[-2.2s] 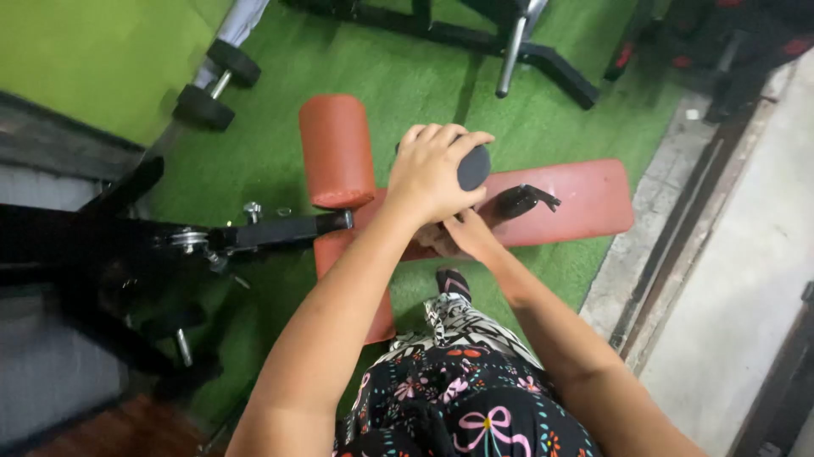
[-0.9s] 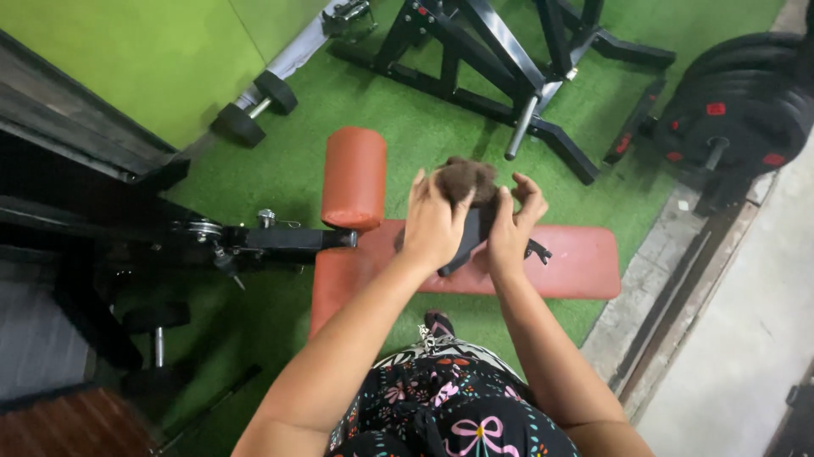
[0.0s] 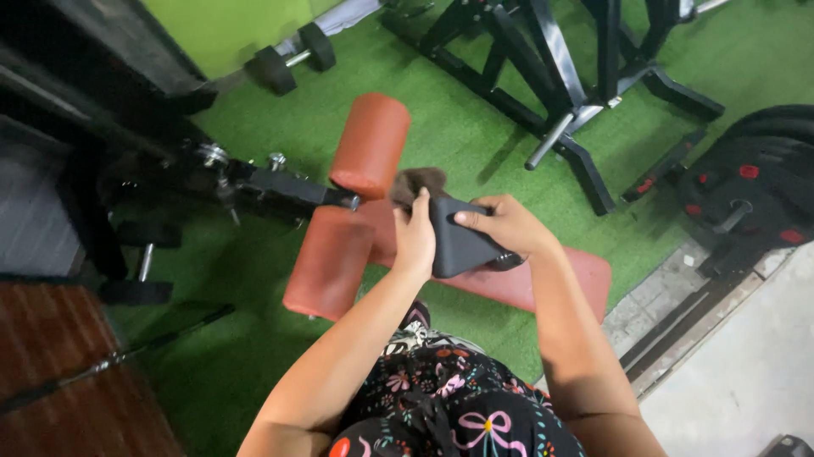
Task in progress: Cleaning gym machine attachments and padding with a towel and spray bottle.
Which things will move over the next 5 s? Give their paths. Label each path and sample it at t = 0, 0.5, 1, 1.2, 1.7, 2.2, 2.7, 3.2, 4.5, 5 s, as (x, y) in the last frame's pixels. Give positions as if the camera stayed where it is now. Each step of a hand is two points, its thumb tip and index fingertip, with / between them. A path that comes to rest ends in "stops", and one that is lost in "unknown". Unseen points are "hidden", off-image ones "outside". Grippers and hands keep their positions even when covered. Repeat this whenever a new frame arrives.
brown towel: (417, 187) (372, 238) (327, 257) (334, 251) (348, 316) (311, 398) outside outside outside outside
black paddle-grip cable attachment: (460, 237) (426, 234) (387, 238) (394, 233) (407, 284) (373, 340) (285, 455) outside (119, 432) (144, 408)
left hand: (422, 191)/(417, 185) (386, 239)/(390, 233) (337, 247)/(342, 245) (341, 247)/(337, 244) (357, 320)/(352, 305) (320, 397)/(305, 383) outside outside outside outside
right hand: (458, 220)/(463, 223) (420, 205)/(426, 210) (369, 213)/(376, 221) (380, 213)/(380, 228) (392, 274)/(392, 288) (363, 322)/(354, 334) (262, 434)/(255, 442) outside (81, 449)/(84, 444) (115, 403)/(118, 403)

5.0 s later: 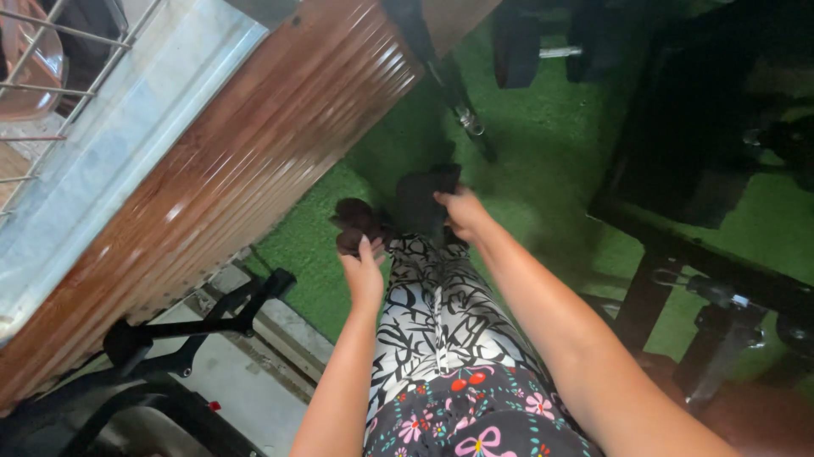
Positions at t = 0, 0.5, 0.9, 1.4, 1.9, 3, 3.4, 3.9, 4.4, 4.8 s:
brown towel: (357, 225) (365, 228) (357, 230) (356, 234) (358, 236) (361, 279) (323, 321) (258, 413) (221, 412) (179, 402)
black paddle-grip cable attachment: (424, 203) (412, 170) (420, 138) (406, 126) (402, 121) (394, 140) stops
left hand: (363, 239)/(356, 236) (362, 244)/(358, 239) (358, 246)/(353, 241) (356, 249)/(353, 247) (361, 248)/(357, 247) (364, 292)/(341, 275) (306, 326)/(316, 319) (253, 419)/(242, 411) (219, 434)/(207, 428) (191, 404)/(181, 398)
right hand: (435, 194)/(432, 186) (415, 161)/(423, 151) (432, 130)/(434, 124) (413, 112)/(414, 110) (405, 109)/(418, 107) (381, 277)/(373, 254) (351, 320)/(335, 307) (275, 402)/(267, 391) (217, 387)/(216, 383) (153, 356)/(131, 354)

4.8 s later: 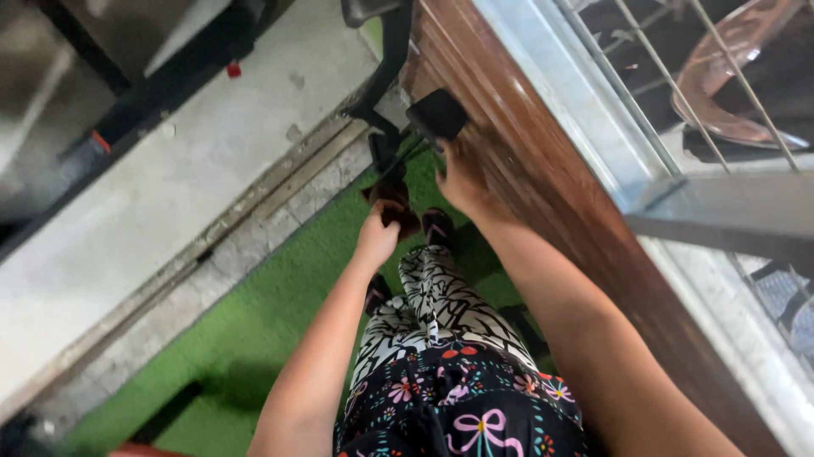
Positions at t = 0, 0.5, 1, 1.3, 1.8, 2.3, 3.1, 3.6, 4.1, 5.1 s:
brown towel: (393, 206) (389, 199) (371, 213) (382, 216) (368, 226) (346, 298) outside outside outside outside
black paddle-grip cable attachment: (415, 142) (416, 138) (387, 173) (387, 178) (390, 185) (375, 251) (238, 396) outside outside outside
left hand: (393, 222)/(398, 208) (396, 217)/(394, 204) (387, 213)/(376, 209) (396, 213)/(380, 209) (389, 233)/(371, 220) (353, 287)/(355, 290) outside outside outside outside
right hand: (437, 171)/(438, 144) (422, 160)/(433, 109) (415, 222)/(384, 182) (402, 188)/(391, 180) (394, 196)/(402, 168) (354, 267)/(359, 256) (187, 448)/(206, 429) outside outside outside

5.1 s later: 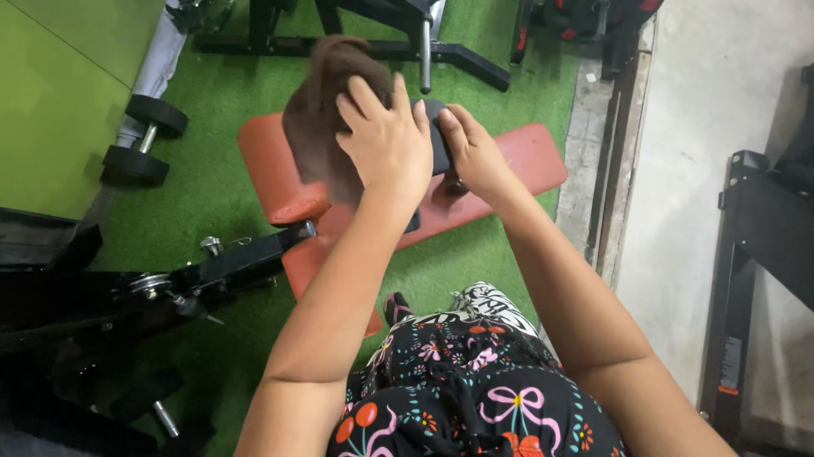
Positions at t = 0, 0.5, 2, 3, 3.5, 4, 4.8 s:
brown towel: (328, 114) (391, 46) (420, 18) (349, 79) (365, 67) stops
black spray bottle: (453, 188) (460, 177) (451, 176) (485, 195) (488, 194) (504, 205) (496, 211)
black paddle-grip cable attachment: (430, 159) (431, 135) (459, 97) (400, 165) stops
left hand: (420, 106)/(394, 78) (417, 70)/(419, 57) (439, 37)/(440, 25) (381, 102)/(388, 83) (376, 96)/(398, 81) (377, 94)/(396, 78) (388, 93)/(398, 82)
right hand: (445, 115)/(432, 114) (469, 169)/(471, 155) (464, 178)/(454, 160) (513, 157)/(527, 146) (476, 140)/(456, 118) (464, 146)/(447, 122) (464, 153)/(453, 120)

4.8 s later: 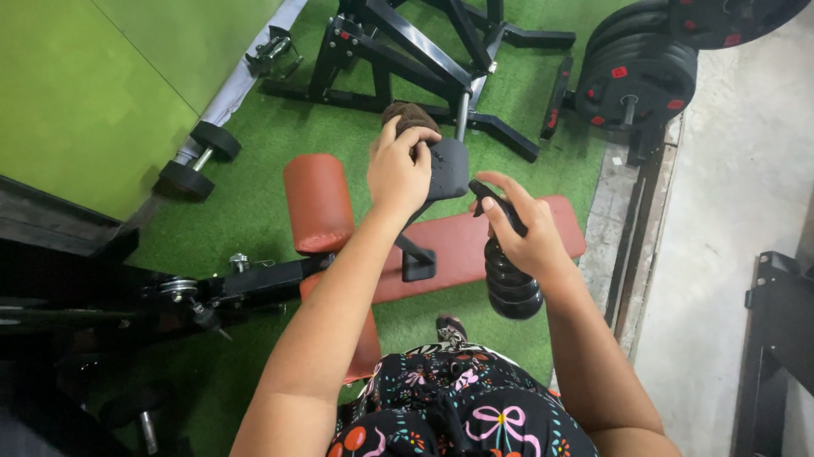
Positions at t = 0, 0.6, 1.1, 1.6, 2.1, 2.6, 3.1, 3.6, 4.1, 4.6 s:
brown towel: (410, 119) (430, 116) (449, 104) (454, 93) (469, 113) (464, 175) (446, 175) (441, 168) (428, 169) (425, 182)
black spray bottle: (509, 260) (490, 224) (480, 222) (475, 229) (471, 240) stops
black paddle-grip cable attachment: (425, 211) (441, 195) (469, 168) (472, 158) (468, 186) (430, 219) (434, 215) (429, 215) (421, 220) (425, 222)
left hand: (425, 145)/(435, 137) (465, 151)/(455, 129) (470, 141)/(470, 118) (461, 125)/(475, 101) (457, 133)/(460, 95) (425, 134)/(432, 142) (415, 145)/(420, 120) (406, 143)/(415, 124) (389, 158)/(390, 136) (407, 130)/(373, 104)
right hand: (485, 204)/(479, 174) (492, 194)/(498, 175) (482, 223)/(484, 214) (478, 230)/(477, 218) (483, 127)/(478, 94) (449, 143)/(453, 138) (439, 140)/(442, 125) (442, 140)/(439, 124) (410, 167)/(432, 117) (406, 123)/(410, 135)

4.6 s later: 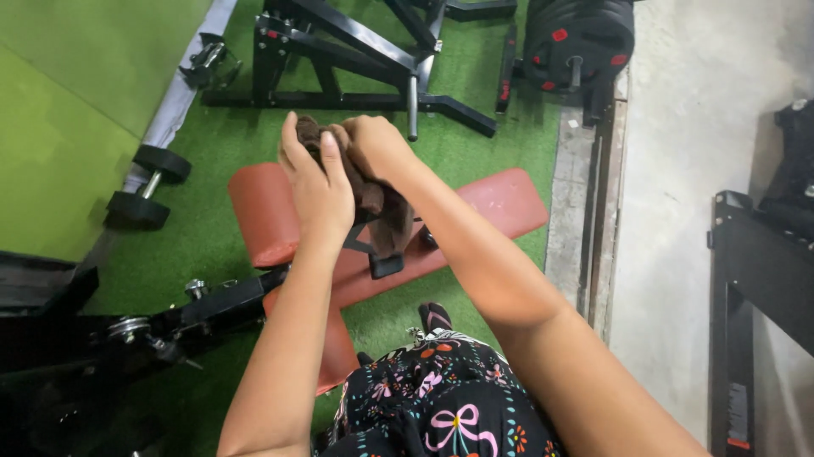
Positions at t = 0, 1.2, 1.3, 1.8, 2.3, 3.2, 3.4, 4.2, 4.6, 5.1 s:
brown towel: (366, 184) (372, 145) (375, 145) (366, 148) (398, 206) (368, 227) (359, 230) (357, 231) (372, 226) (374, 224)
black paddle-grip cable attachment: (366, 228) (377, 213) (380, 210) (373, 226) (364, 233) (323, 187) (327, 178) (350, 152) (369, 138) (369, 154)
left hand: (328, 138)/(288, 115) (307, 129)/(324, 109) (336, 126)/(321, 114) (344, 124)/(311, 105) (345, 150)/(354, 136) (330, 157)/(297, 134) (331, 152)/(303, 131) (345, 118)/(324, 102) (362, 102)/(341, 90) (365, 110)/(347, 103)
right hand: (334, 127)/(343, 137) (362, 127)/(383, 130) (362, 113)/(384, 128) (375, 162)/(369, 137) (406, 234)/(412, 218) (353, 249)/(352, 242) (366, 232)/(359, 230) (361, 218)/(352, 215) (367, 197)/(362, 191) (369, 200)/(357, 193)

